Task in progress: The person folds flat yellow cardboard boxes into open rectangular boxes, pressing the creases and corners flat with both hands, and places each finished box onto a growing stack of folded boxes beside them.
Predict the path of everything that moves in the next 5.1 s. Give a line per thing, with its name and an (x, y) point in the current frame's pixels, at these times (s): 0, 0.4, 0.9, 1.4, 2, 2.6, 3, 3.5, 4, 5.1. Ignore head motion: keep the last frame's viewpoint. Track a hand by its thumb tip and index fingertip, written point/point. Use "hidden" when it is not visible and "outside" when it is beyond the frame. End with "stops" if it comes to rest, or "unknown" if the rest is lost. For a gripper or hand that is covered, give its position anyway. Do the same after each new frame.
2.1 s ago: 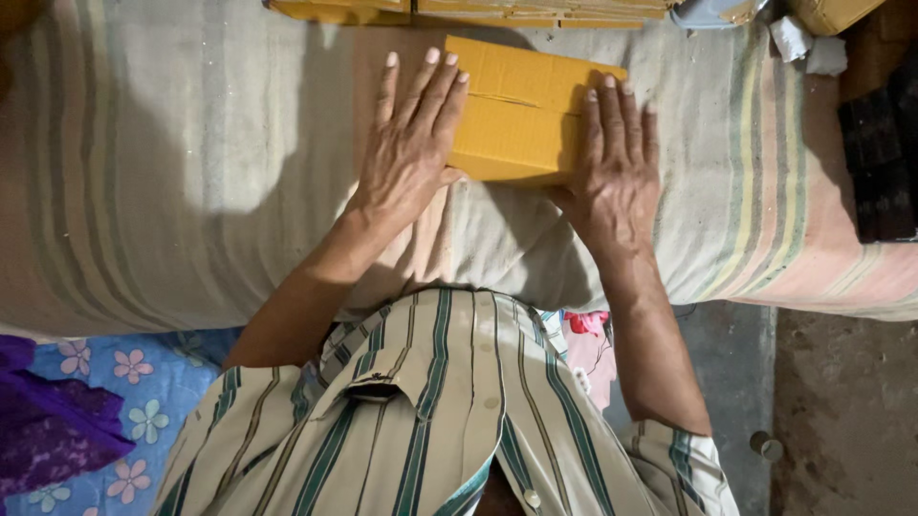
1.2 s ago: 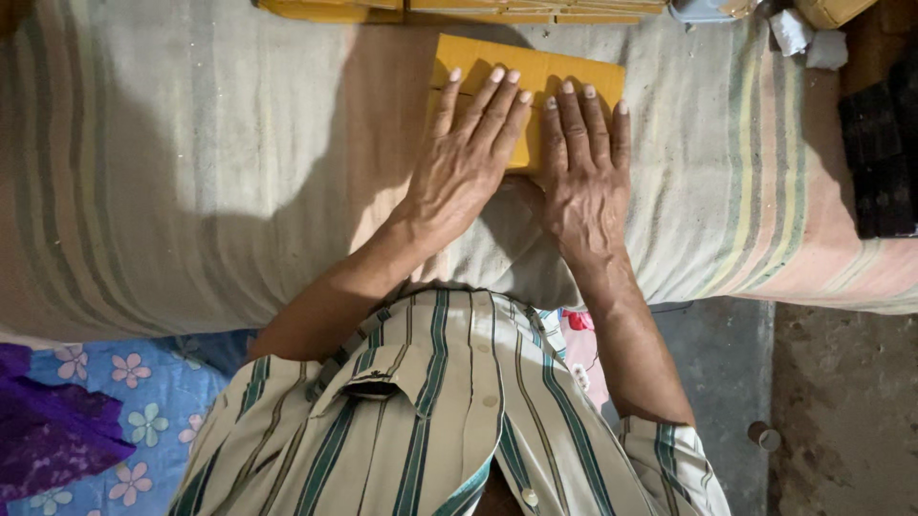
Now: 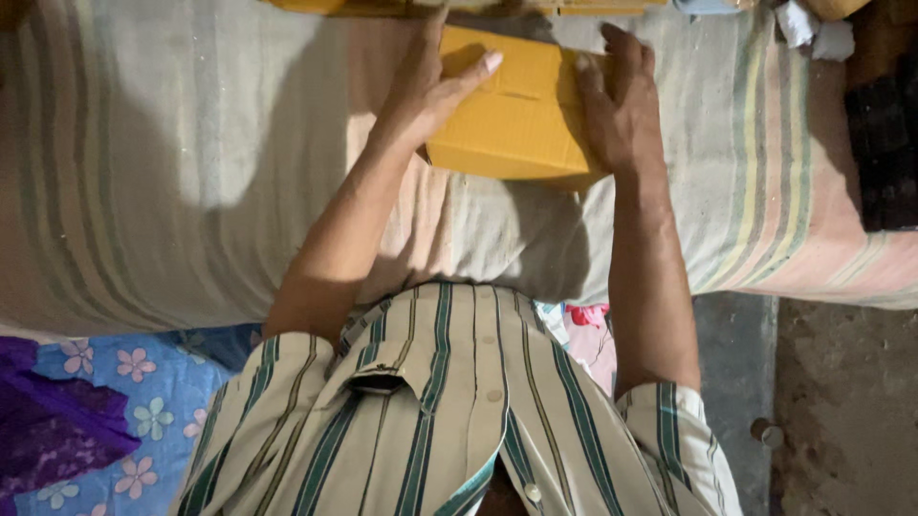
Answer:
yellow cardboard box: (516, 103) (537, 110) (506, 139) (512, 167) (518, 167) (522, 178) (526, 180) (529, 179) (536, 175) (522, 175)
left hand: (500, 55)/outside (474, 68)/(458, 56) (457, 163)/(449, 124) (430, 232)/(422, 139) (472, 240)/(462, 151) (482, 240)/(487, 172) (479, 238)/(493, 187) (485, 237)/(495, 201) (468, 179)/(489, 162) (511, 160)/(493, 117)
right hand: (585, 65)/(606, 26) (618, 89)/(624, 97) (561, 154)/(579, 119) (570, 208)/(602, 168) (638, 188)/(605, 171) (609, 176)/(596, 144) (648, 175)/(602, 140) (554, 238)/(616, 188) (557, 225)/(590, 211) (547, 223)/(575, 202)

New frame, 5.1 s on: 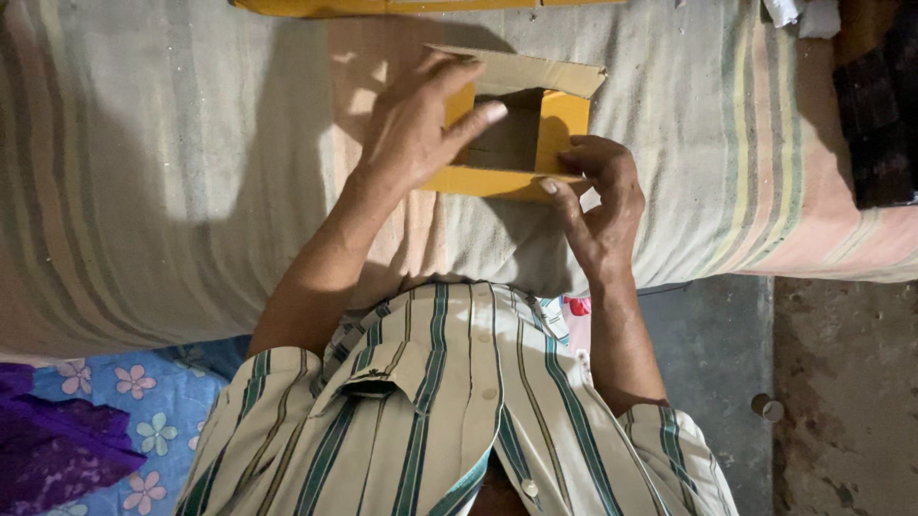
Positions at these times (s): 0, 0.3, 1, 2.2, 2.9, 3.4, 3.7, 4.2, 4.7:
yellow cardboard box: (512, 129) (506, 131) (509, 132) (515, 141) (507, 137) (507, 137) (508, 141) (501, 151) (501, 149)
left hand: (499, 114)/(475, 66) (469, 160)/(458, 124) (471, 147)/(415, 47) (493, 130)/(487, 54) (493, 78)/(475, 79) (486, 90)/(476, 87) (478, 77)/(463, 84) (478, 98)/(453, 100) (490, 111)/(467, 62)
right hand: (543, 181)/(575, 154) (543, 185)/(561, 162) (554, 147)/(634, 69) (446, 140)/(455, 70) (504, 95)/(526, 76) (528, 73)/(542, 68) (545, 83)/(565, 82) (523, 95)/(550, 90) (520, 113)/(547, 71)

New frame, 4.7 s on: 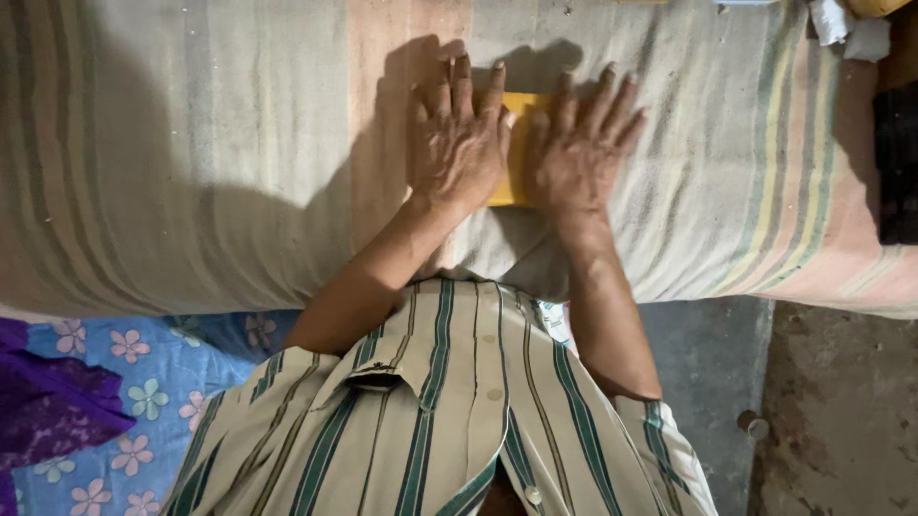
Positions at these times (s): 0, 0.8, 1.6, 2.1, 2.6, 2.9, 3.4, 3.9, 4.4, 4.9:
left hand: (509, 109)/(490, 55) (487, 80)/(460, 16) (471, 86)/(473, 75) (467, 80)/(465, 83) (456, 140)/(451, 84) (501, 208)/(510, 133) (462, 167)/(500, 125) (487, 194)/(494, 121) (478, 185)/(483, 124) (481, 174)/(464, 116)
right hand: (540, 114)/(573, 71) (545, 93)/(590, 45) (541, 92)/(550, 90) (564, 84)/(572, 82) (564, 143)/(598, 93) (499, 183)/(524, 123) (509, 183)/(520, 119) (504, 198)/(557, 119) (517, 201)/(561, 127) (535, 188)/(575, 125)

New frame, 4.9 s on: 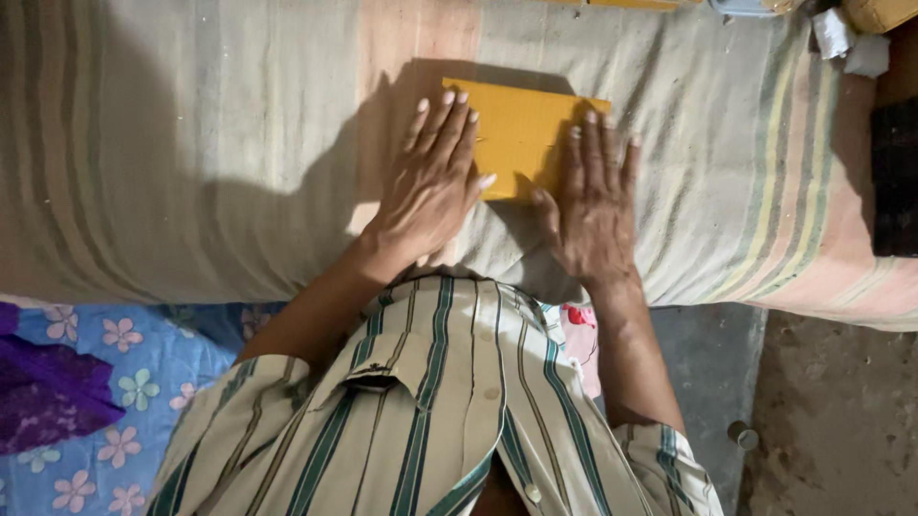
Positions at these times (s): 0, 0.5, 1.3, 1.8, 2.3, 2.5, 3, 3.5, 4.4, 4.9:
left hand: (483, 176)/(467, 117) (477, 89)/(482, 81) (510, 81)/(508, 69) (467, 41)/(458, 32) (511, 92)/(500, 85) (516, 207)/(526, 110) (461, 210)/(468, 109) (484, 103)/(479, 57) (485, 101)/(474, 83) (502, 113)/(509, 73)
right hand: (536, 191)/(578, 129) (561, 115)/(577, 89) (519, 95)/(527, 81) (456, 96)/(470, 85) (579, 102)/(596, 104) (504, 181)/(550, 106) (534, 223)/(585, 118) (575, 169)/(603, 121) (573, 156)/(605, 115) (556, 103)/(571, 98)

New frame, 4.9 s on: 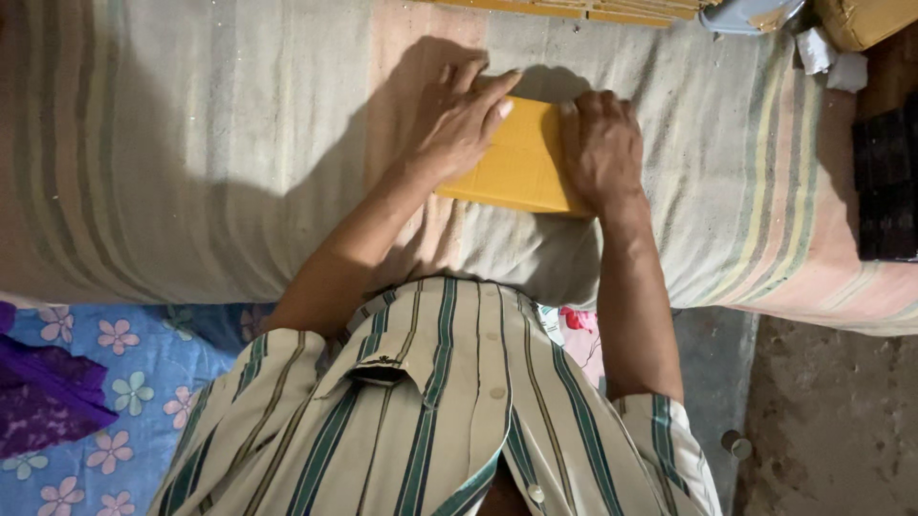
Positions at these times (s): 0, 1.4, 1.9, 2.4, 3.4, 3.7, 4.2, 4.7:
yellow cardboard box: (522, 155) (528, 155) (530, 158) (531, 157) (530, 157) (539, 160) (477, 103) hidden
left hand: (504, 119)/(511, 80) (501, 114)/(488, 97) (501, 119)/(482, 97) (492, 112)/(481, 98) (507, 113)/(478, 67) (494, 157)/(455, 91) (401, 75)/(372, 28) unknown
right hand: (557, 108)/(570, 104) (570, 126)/(608, 94) (582, 135)/(612, 107) (517, 123)/(544, 80) (564, 125)/(597, 90) (581, 178)/(631, 131) (607, 211)/(643, 153) (535, 212)/(579, 164)

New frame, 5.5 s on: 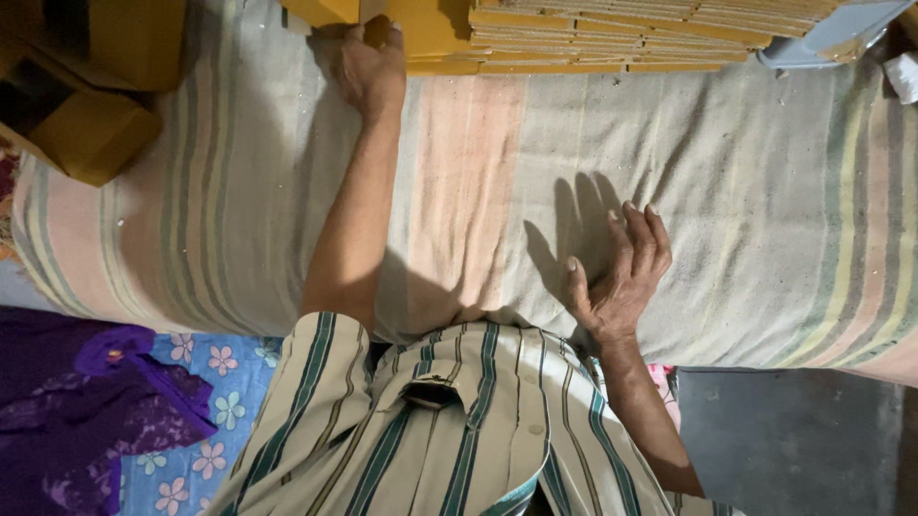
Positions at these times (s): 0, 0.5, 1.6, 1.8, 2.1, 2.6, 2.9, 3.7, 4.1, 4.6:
flat yellow cardboard box blank: (419, 24) (402, 17) (331, 110) (338, 162) (524, 264) (578, 205) (588, 198) (586, 200) (591, 208) (579, 214)
left hand: (398, 20)/(371, 15) outside (230, 159)/(251, 146) (216, 215)/(230, 193) (382, 196)/(397, 190) (452, 123)/(468, 127) (458, 146)/(466, 138) (472, 158)/(469, 130) (553, 199)/(548, 150) (552, 211)/(545, 163)
right hand: (571, 258)/(611, 215) (570, 256)/(603, 219) (621, 238)/(668, 195) (648, 241)/(707, 190) (725, 253)/(750, 178) (750, 226)/(730, 212) (758, 214)/(732, 212) (747, 213)/(730, 211) (730, 225)/(764, 195) (651, 215)/(654, 191)

